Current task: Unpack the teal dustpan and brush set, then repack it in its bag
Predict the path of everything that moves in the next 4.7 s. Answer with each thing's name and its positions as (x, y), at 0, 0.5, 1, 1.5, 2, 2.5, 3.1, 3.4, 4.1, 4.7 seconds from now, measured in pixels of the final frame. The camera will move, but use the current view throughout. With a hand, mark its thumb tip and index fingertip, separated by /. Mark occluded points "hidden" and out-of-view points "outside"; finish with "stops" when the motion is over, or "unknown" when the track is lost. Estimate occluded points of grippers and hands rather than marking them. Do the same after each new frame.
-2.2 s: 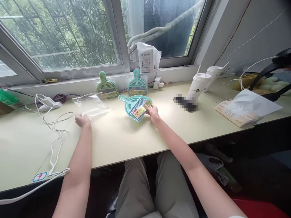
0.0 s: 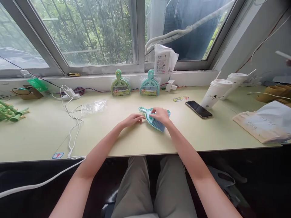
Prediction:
teal dustpan: (157, 117) (153, 117) (149, 108) (137, 101) (138, 102) (139, 103) (151, 106) (150, 105) (151, 106) (148, 101)
teal hand brush: (153, 119) (153, 119) (146, 107) (136, 102) (137, 104) (138, 105) (150, 107) (149, 107) (150, 107) (146, 102)
colorful label card: (181, 99) (181, 99) (181, 99) (161, 101) (157, 126) (161, 125) (153, 114) (152, 113) (153, 113) (151, 107)
left hand: (143, 116)/(142, 122) (138, 117)/(143, 117) (141, 103)/(140, 102) (130, 99)/(133, 101) unknown
right hand: (151, 113)/(152, 113) (145, 116)/(146, 116) (145, 100)/(146, 101) (161, 103)/(161, 107) (149, 113)/(149, 109) (151, 121)/(150, 118) (158, 103)/(159, 105) (158, 104)/(159, 107) (157, 104)/(159, 107) (155, 104)/(157, 101)

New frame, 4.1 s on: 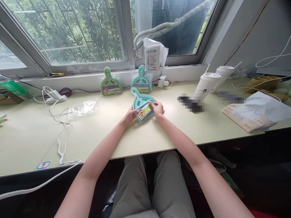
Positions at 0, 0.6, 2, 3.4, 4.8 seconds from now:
teal dustpan: (143, 104) (140, 100) (141, 105) (137, 108) (140, 96)
teal hand brush: (142, 105) (138, 100) (139, 105) (134, 108) (138, 97)
colorful label card: (145, 112) (143, 105) (144, 106) (140, 110) (144, 102)
clear plastic bag: (83, 110) (83, 110) (103, 109) (114, 98) (135, 91)
left hand: (139, 111)/(139, 104) (135, 108)/(134, 102) (120, 111)/(124, 109) (120, 104)/(121, 104) (134, 102)/(137, 99)
right hand: (149, 102)/(151, 105) (147, 102)/(150, 99) (147, 106)/(148, 103) (141, 110)/(142, 107) (145, 102)/(147, 100)

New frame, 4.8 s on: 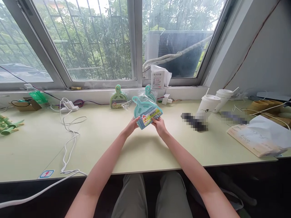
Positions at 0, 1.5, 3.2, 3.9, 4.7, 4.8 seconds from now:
teal dustpan: (146, 111) (139, 117) (148, 112) (147, 111) (148, 109) (148, 109)
teal hand brush: (145, 112) (138, 116) (147, 113) (146, 111) (147, 109) (147, 109)
clear plastic bag: (143, 107) (139, 114) (146, 111) (145, 110) (147, 109) (147, 109)
left hand: (141, 116)/(144, 114) (143, 123)/(146, 119) unknown
right hand: (151, 117)/(153, 116) (146, 122)/(148, 119) (153, 116)/(155, 116) (150, 119)/(153, 115) stops

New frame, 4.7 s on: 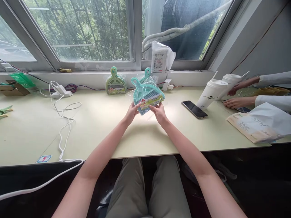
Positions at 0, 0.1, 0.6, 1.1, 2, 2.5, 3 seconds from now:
teal dustpan: (147, 95) (147, 95) (146, 95) (149, 94) (146, 95) (138, 98) (143, 101)
teal hand brush: (146, 95) (146, 95) (145, 95) (148, 94) (145, 95) (136, 99) (142, 102)
colorful label card: (151, 102) (151, 102) (150, 102) (153, 101) (149, 102) (139, 102) (144, 107)
clear plastic bag: (146, 94) (146, 95) (146, 95) (149, 95) (147, 95) (137, 100) (143, 103)
left hand: (142, 103)/(142, 99) (143, 104)/(142, 100) (142, 105)/(141, 102) (144, 104)/(147, 102) (142, 106)/(140, 100) (131, 105)/(133, 102) (138, 110)/(139, 107)
right hand: (150, 105)/(155, 100) (149, 105)/(154, 100) (151, 102)/(154, 100) (154, 102)/(155, 100) (153, 101)/(152, 101) (155, 106)/(153, 97) (155, 102)/(154, 103)

